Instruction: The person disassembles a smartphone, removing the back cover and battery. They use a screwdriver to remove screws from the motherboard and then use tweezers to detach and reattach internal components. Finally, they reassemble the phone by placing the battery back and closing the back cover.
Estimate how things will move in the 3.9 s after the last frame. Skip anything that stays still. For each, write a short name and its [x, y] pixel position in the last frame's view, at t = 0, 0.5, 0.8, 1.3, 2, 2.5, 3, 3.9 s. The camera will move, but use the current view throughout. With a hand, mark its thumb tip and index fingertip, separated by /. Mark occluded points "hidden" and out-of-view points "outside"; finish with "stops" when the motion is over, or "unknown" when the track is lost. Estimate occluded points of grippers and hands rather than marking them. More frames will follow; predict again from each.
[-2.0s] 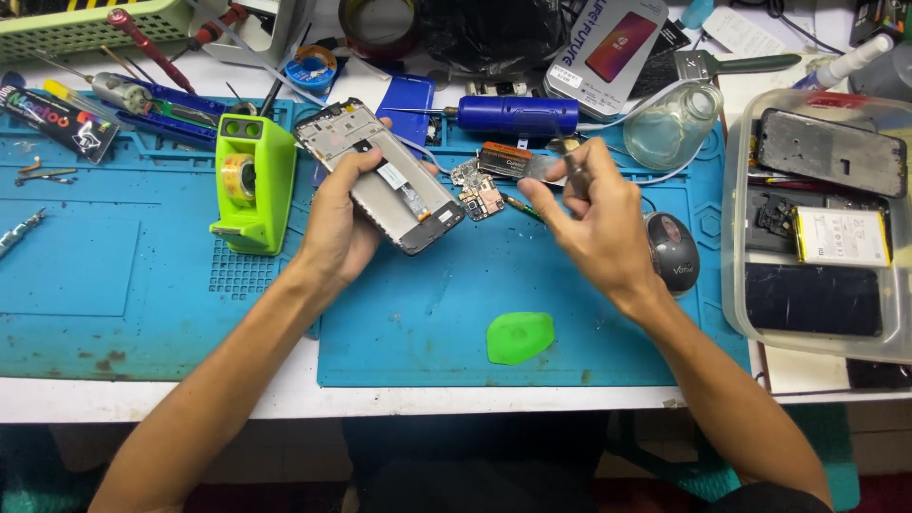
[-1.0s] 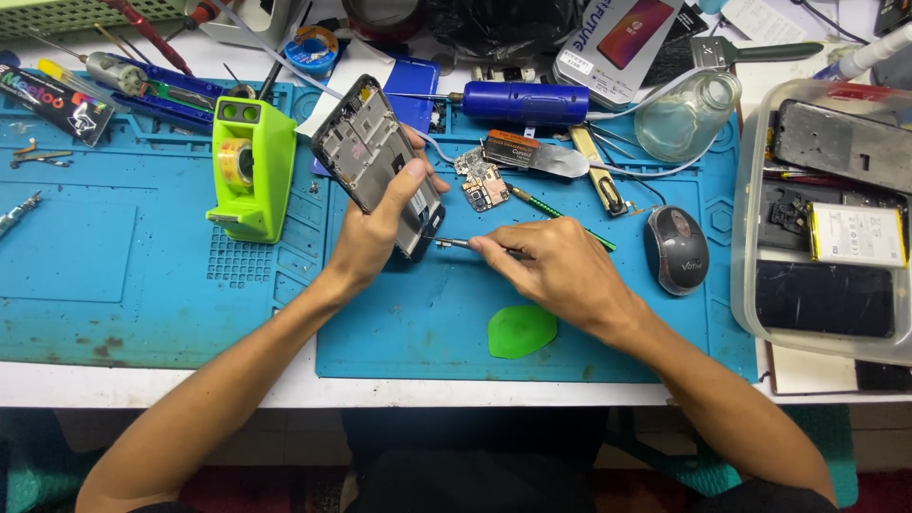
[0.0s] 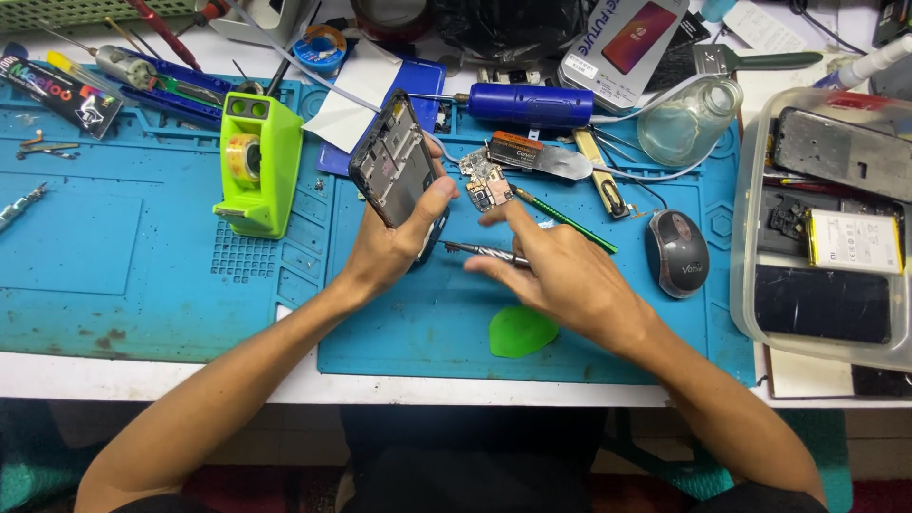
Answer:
opened smartphone frame with screen: [399, 174] [382, 164] [361, 153] [362, 151] [359, 151] [363, 154] [377, 162] [387, 170]
silver precision screwdriver: [497, 255] [497, 252] [504, 260] [517, 256] [502, 229] [498, 229] [493, 248] [499, 253]
small black phone speaker module: [430, 242] [427, 229] [419, 217] [418, 218] [416, 220] [414, 230] [421, 237] [425, 242]
left hand: [449, 182]/[445, 156] [423, 162]/[426, 139] [394, 142]/[405, 125] [393, 140]/[403, 122] [380, 132]/[401, 123] [371, 124]/[410, 126] [397, 142]/[426, 141] [430, 175]/[435, 155]
right hand: [484, 266]/[489, 230] [491, 264]/[495, 246] [503, 261]/[473, 246] [512, 264]/[499, 242] [500, 234]/[501, 232] [490, 248]/[491, 226] [482, 249]/[468, 234] [492, 270]/[495, 232]

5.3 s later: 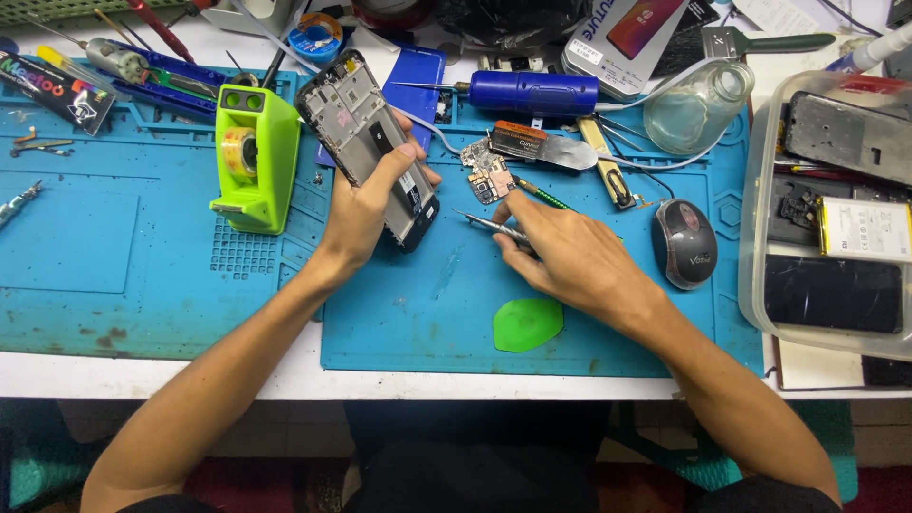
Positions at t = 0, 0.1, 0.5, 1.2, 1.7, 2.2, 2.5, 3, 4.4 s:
opened smartphone frame with screen: [368, 150] [367, 150] [369, 150] [371, 150] [385, 153] [390, 157] [399, 144] [372, 135] [352, 131]
small black phone speaker module: [420, 224] [421, 225] [421, 223] [420, 226] [422, 229] [421, 229] [425, 225] [413, 214] [407, 209]
left hand: [409, 146]/[411, 125] [409, 146]/[412, 124] [407, 142]/[413, 123] [406, 143]/[418, 124] [424, 155]/[434, 133] [429, 161]/[437, 136] [445, 172]/[443, 135] [424, 147]/[424, 118] [394, 129]/[407, 111]
right hand: [503, 241]/[503, 222] [507, 237]/[506, 218] [483, 240]/[517, 250] [499, 230]/[493, 217] [498, 240]/[508, 213] [495, 227]/[515, 244] [499, 226]/[514, 238] [514, 249]/[496, 216] [491, 233]/[513, 234]

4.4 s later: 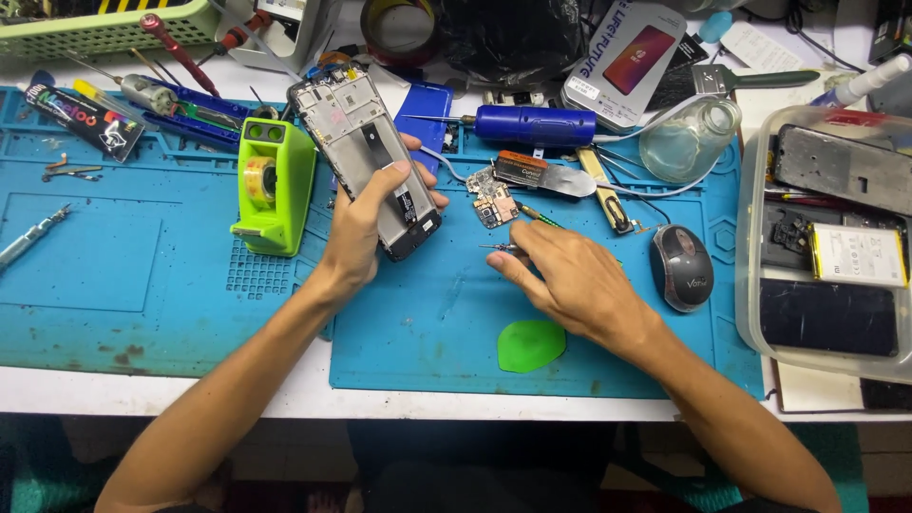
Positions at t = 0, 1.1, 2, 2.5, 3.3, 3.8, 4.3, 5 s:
opened smartphone frame with screen: [366, 162] [378, 172] [380, 173] [396, 178] [396, 177] [368, 161] [348, 151] [345, 150]
silver precision screwdriver: [522, 251] [495, 256] [497, 257] [500, 261] [500, 262] [496, 260] [524, 283] [498, 260]
left hand: [406, 162]/[417, 144] [416, 175]/[430, 158] [423, 182]/[434, 160] [449, 200]/[445, 172] [447, 199]/[443, 170] [424, 180]/[423, 153] [401, 161]/[403, 137] [398, 160]/[403, 137]
right hand: [495, 257]/[516, 258] [493, 265]/[483, 248] [493, 261]/[491, 255] [490, 266]/[513, 268] [493, 264]/[496, 251] [490, 270]/[484, 249] [519, 283]/[485, 256] [510, 265]/[496, 254]

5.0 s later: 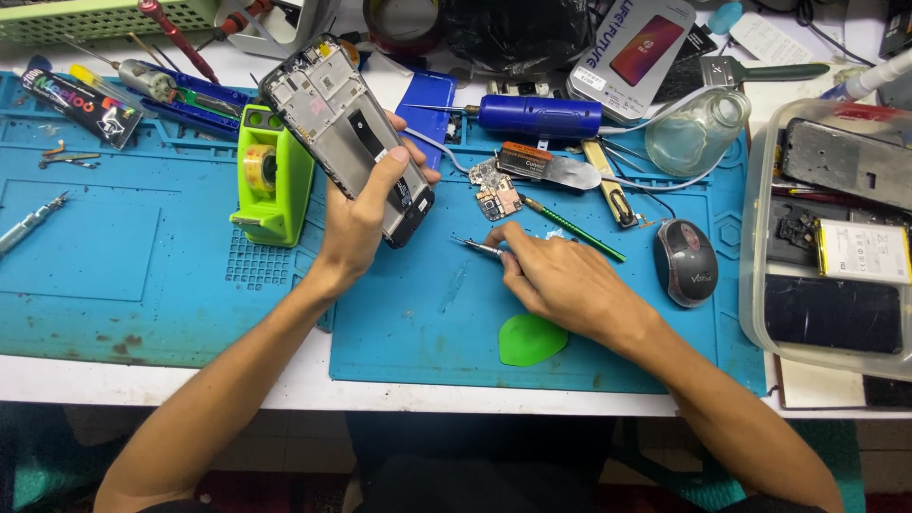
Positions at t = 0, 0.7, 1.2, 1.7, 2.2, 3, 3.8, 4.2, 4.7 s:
opened smartphone frame with screen: [348, 138] [355, 143] [368, 147] [379, 149] [390, 157] [407, 168] [401, 165] [396, 163] [381, 157]
silver precision screwdriver: [500, 254] [519, 256] [505, 249] [499, 253] [499, 255] [497, 261] [495, 256] [492, 259] [519, 260]
small black phone speaker module: [412, 218] [415, 223] [422, 226] [429, 221] [436, 227] [441, 230] [440, 229] [435, 229] [433, 226]
left hand: [401, 149]/[406, 126] [406, 154]/[412, 132] [410, 155]/[422, 136] [411, 153]/[432, 137] [423, 165]/[441, 146] [436, 178]/[451, 159] [428, 174]/[446, 155] [425, 172]/[442, 150] [412, 164]/[429, 144]
right hand: [513, 259]/[498, 247] [495, 252]/[520, 275] [496, 259]/[500, 254] [494, 265]/[491, 248] [492, 260]/[486, 249] [493, 273]/[502, 254] [497, 258]/[508, 265] [489, 269]/[488, 253] [524, 272]/[503, 247]

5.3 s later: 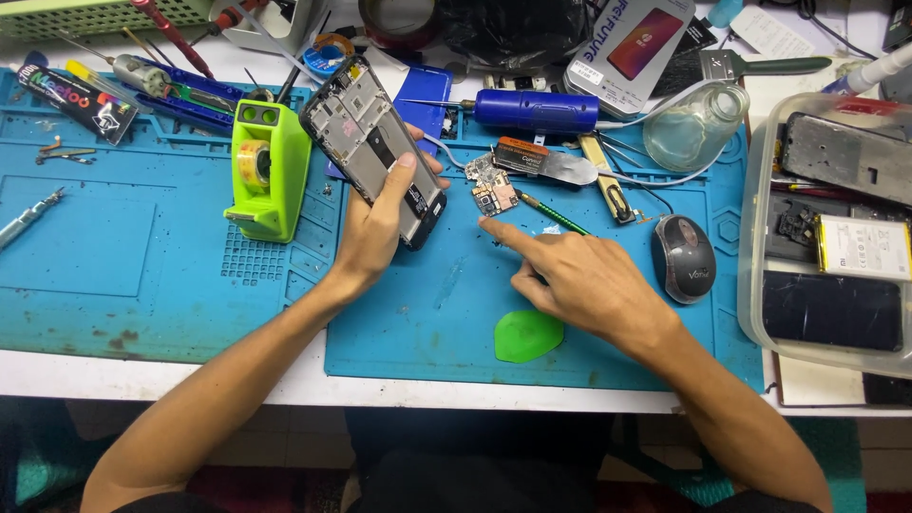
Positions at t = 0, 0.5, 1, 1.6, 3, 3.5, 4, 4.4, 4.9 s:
opened smartphone frame with screen: [373, 150] [373, 153] [372, 153] [369, 152] [401, 175] [410, 179] [423, 187] [388, 160] [389, 166]
silver precision screwdriver: [524, 259] [512, 238] [518, 250] [494, 234] [508, 244] hidden hidden hidden hidden
small black phone speaker module: [426, 221] [426, 224] [425, 223] [436, 216] [447, 260] [447, 264] [452, 268] stops
left hand: [405, 157]/[422, 136] [406, 157]/[422, 138] [405, 157]/[422, 138] [413, 150]/[419, 126] [455, 201]/[468, 167] [462, 203]/[480, 177] [471, 210]/[489, 182] [430, 172]/[442, 150] [387, 141]/[444, 149]
right hand: [528, 262]/[487, 229] [512, 251]/[502, 229] [494, 240]/[507, 265] [498, 250]/[486, 213] [481, 249]/[465, 235] [475, 250]/[468, 242] [474, 258]/[474, 246] [479, 259]/[488, 254] [466, 262]/[460, 245]

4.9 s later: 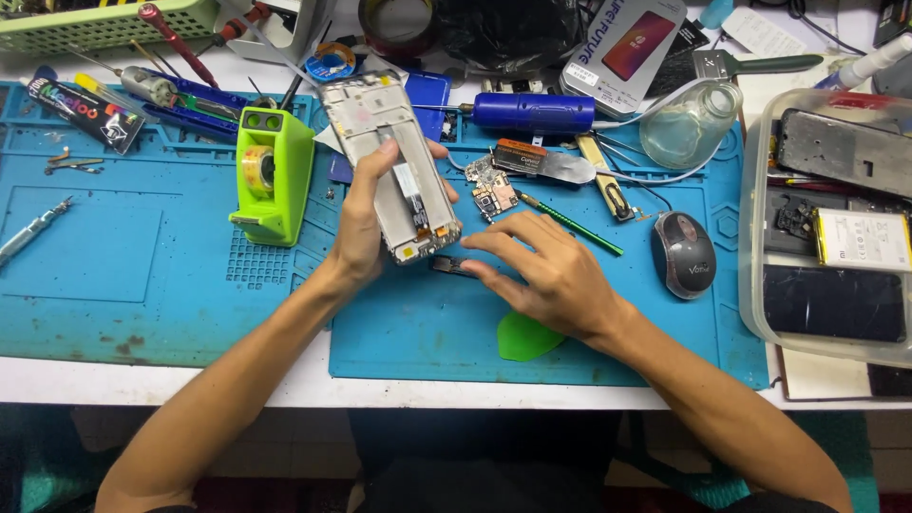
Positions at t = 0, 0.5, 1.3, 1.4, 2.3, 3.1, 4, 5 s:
opened smartphone frame with screen: [390, 167] [430, 192] [385, 134] [382, 131] [339, 147] [437, 194] [554, 196] [427, 217]
flat metal pry tool with orange and black grip: [543, 162] [543, 162] [540, 149] [521, 160] [459, 237] [641, 170] hidden [802, 226]
small black phone speaker module: [456, 266] [456, 266] [456, 266] [456, 266] [459, 264] [634, 205] hidden hidden
left hand: [389, 142]/[444, 150] [402, 153]/[482, 196] [391, 117]/[376, 76] [378, 123]/[357, 76] [301, 90]/[382, 119] [445, 154]/[429, 97] [586, 157]/[567, 94] [442, 175]/[433, 131]
right hand: [468, 260]/[461, 244] [467, 259]/[462, 254] [569, 175]/[564, 157] [537, 199]/[546, 153] [460, 278]/[469, 252] [655, 210]/[659, 210] [889, 199]/[906, 223] [848, 189]/[889, 171]

